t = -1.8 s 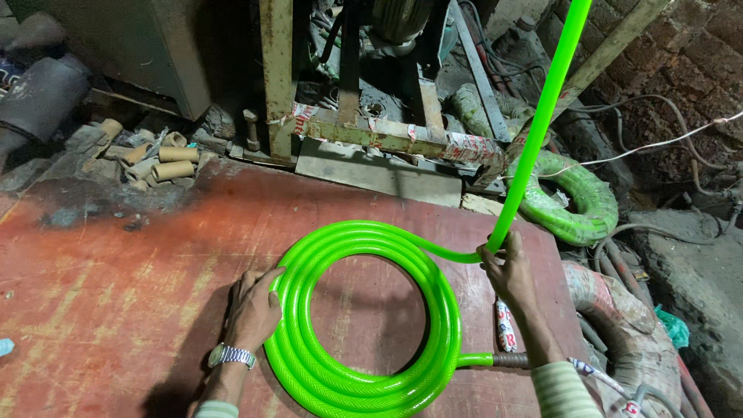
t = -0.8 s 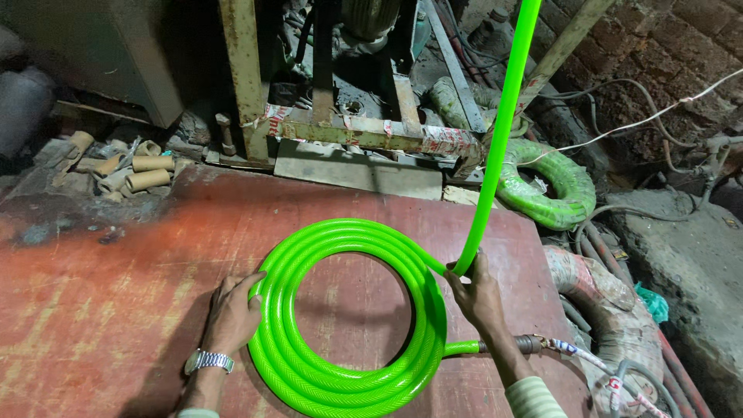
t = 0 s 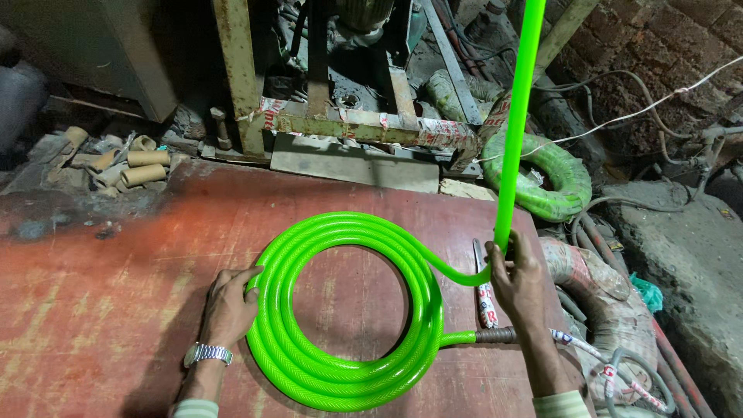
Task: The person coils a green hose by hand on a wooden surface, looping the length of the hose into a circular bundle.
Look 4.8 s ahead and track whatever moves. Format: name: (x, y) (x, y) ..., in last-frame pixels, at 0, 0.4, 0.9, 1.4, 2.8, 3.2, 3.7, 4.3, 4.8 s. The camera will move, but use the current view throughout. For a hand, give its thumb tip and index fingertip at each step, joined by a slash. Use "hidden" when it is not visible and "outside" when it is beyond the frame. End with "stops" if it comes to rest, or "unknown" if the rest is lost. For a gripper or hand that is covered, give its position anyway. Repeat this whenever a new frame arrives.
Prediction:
left hand: (252, 293)/(260, 267) (255, 291)/(260, 267) (261, 288)/(255, 265) (274, 290)/(257, 264) (333, 278)/(342, 261) (354, 304)/(354, 259) (348, 304)/(357, 266) (347, 305)/(347, 300) (351, 303)/(352, 315)
right hand: (493, 246)/(496, 240) (466, 262)/(480, 243) (455, 289)/(464, 282) (450, 313)/(457, 311) (418, 356)/(412, 329) (416, 362)/(405, 335) (411, 368)/(398, 343) (433, 332)/(448, 321) (469, 324)/(486, 310)

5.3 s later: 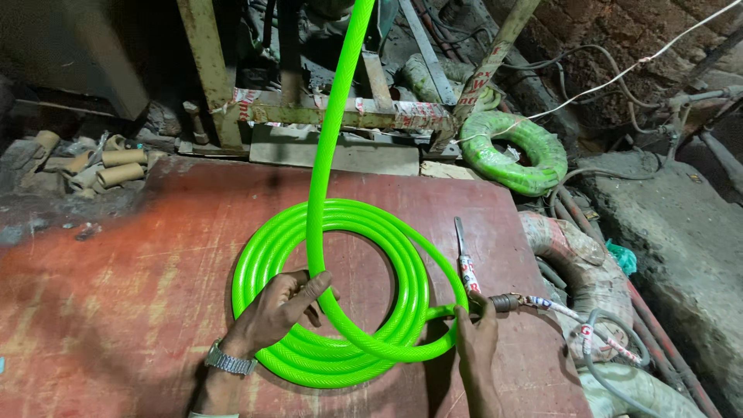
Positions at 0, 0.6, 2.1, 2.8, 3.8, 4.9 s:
left hand: (328, 279)/(335, 301) (304, 272)/(315, 263) (265, 292)/(260, 308) (248, 282)/(242, 274) (231, 275)/(224, 262) (234, 280)/(225, 257)
right hand: (460, 307)/(472, 291) (427, 323)/(444, 306) (415, 337)/(427, 317) (410, 346)/(417, 332) (308, 411)/(314, 379) (313, 404)/(297, 380)

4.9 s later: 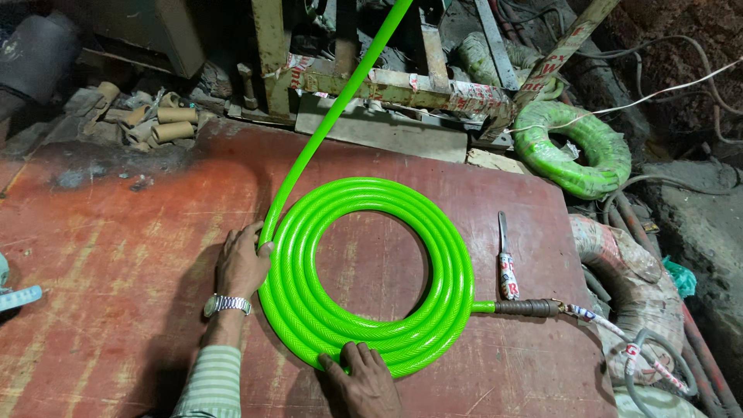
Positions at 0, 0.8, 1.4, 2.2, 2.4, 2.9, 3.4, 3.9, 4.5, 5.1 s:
left hand: (268, 247)/(262, 224) (265, 245)/(267, 223) (267, 244)/(277, 221) (266, 246)/(274, 219) (267, 246)/(278, 220) (266, 245)/(280, 223) stops
right hand: (334, 378)/(321, 353) (349, 321)/(346, 310) (443, 30)/(481, 12) (488, 70)/(495, 70) (511, 89)/(523, 84) (507, 125)/(518, 115) (501, 152)/(509, 145) (489, 174)/(499, 171) (490, 203)/(501, 200) (473, 227)/(484, 220)

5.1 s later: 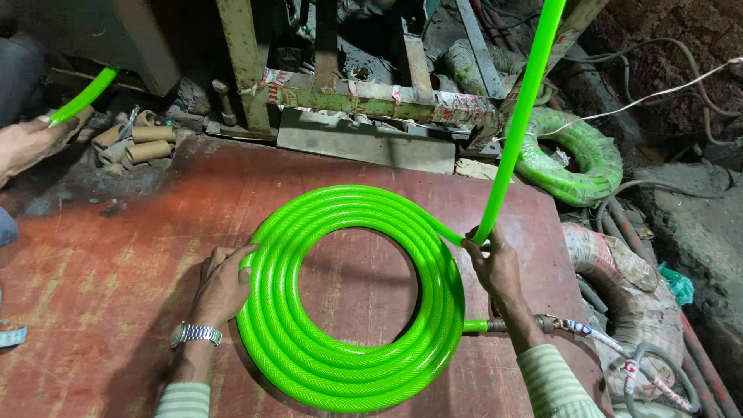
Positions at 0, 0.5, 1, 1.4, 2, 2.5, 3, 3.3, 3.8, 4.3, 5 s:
bright green braided hose: (356, 207) (356, 208) (357, 208) (357, 207) (367, 208) (387, 214) (398, 222) (387, 214) (390, 215) (384, 214) (380, 212)
left hand: (246, 272)/(258, 245) (231, 266)/(243, 245) (225, 276)/(230, 254) (240, 291)/(241, 267) (274, 267)/(274, 247) (484, 150)/(437, 120) (434, 173)/(424, 147) (387, 193)/(383, 170) (400, 240)/(401, 219) (392, 273)/(399, 262) (386, 298)/(383, 267)
right hand: (462, 240)/(473, 232) (462, 262)/(470, 244) (467, 276)/(469, 253) (464, 281)/(470, 261) (466, 292)/(463, 269) (454, 301)/(461, 268) (450, 303)/(458, 269) (451, 307)/(452, 269) (471, 302)/(473, 299) (468, 307)/(480, 289) (473, 311)/(479, 294)

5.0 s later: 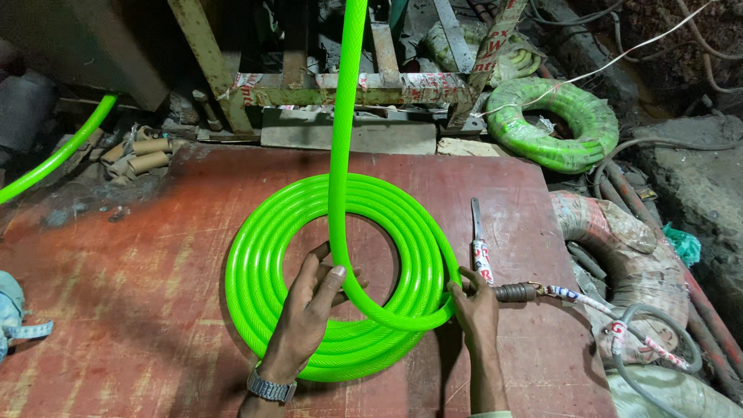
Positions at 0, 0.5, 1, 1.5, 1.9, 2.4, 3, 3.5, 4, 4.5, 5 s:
left hand: (341, 269)/(342, 243) (302, 262)/(312, 264) (301, 267)/(291, 248) (283, 252)/(270, 222) (254, 254)/(250, 239) (243, 277)/(248, 260) (237, 302)/(242, 282) (242, 310)/(243, 299) (242, 314)/(238, 314) (244, 307)/(215, 266) (233, 269)/(221, 244)
right hand: (451, 283)/(460, 268) (435, 286)/(454, 267) (433, 292)/(454, 267) (435, 295)/(457, 267) (429, 301)/(456, 267) (426, 310)/(457, 270) (425, 313)/(457, 271) (423, 312)/(458, 270) (423, 312)/(457, 270) (423, 314)/(457, 268) (284, 381)/(285, 355)

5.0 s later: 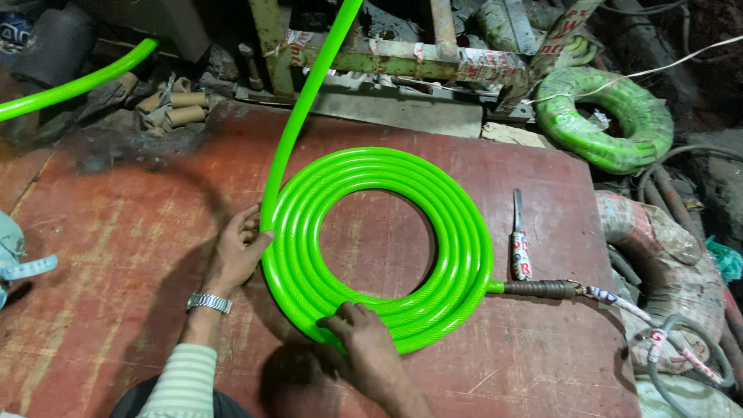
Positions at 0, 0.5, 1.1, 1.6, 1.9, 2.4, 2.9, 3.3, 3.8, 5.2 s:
bright green braided hose: (378, 168) (375, 169) (373, 167) (354, 170) (373, 165) (366, 162) (362, 162) (370, 163) stops
left hand: (270, 233)/(259, 207) (266, 224)/(261, 216) (267, 227)/(265, 199) (272, 228)/(269, 203) (270, 229)/(274, 194) (272, 229)/(277, 196) stops
right hand: (319, 350)/(321, 325) (319, 346)/(309, 325) (301, 346)/(309, 330) (357, 165)/(359, 150) (393, 2)/outside outside (522, 23)/(521, 20) (514, 72)/(517, 68) (491, 101)/(502, 85) (468, 160)/(477, 150)

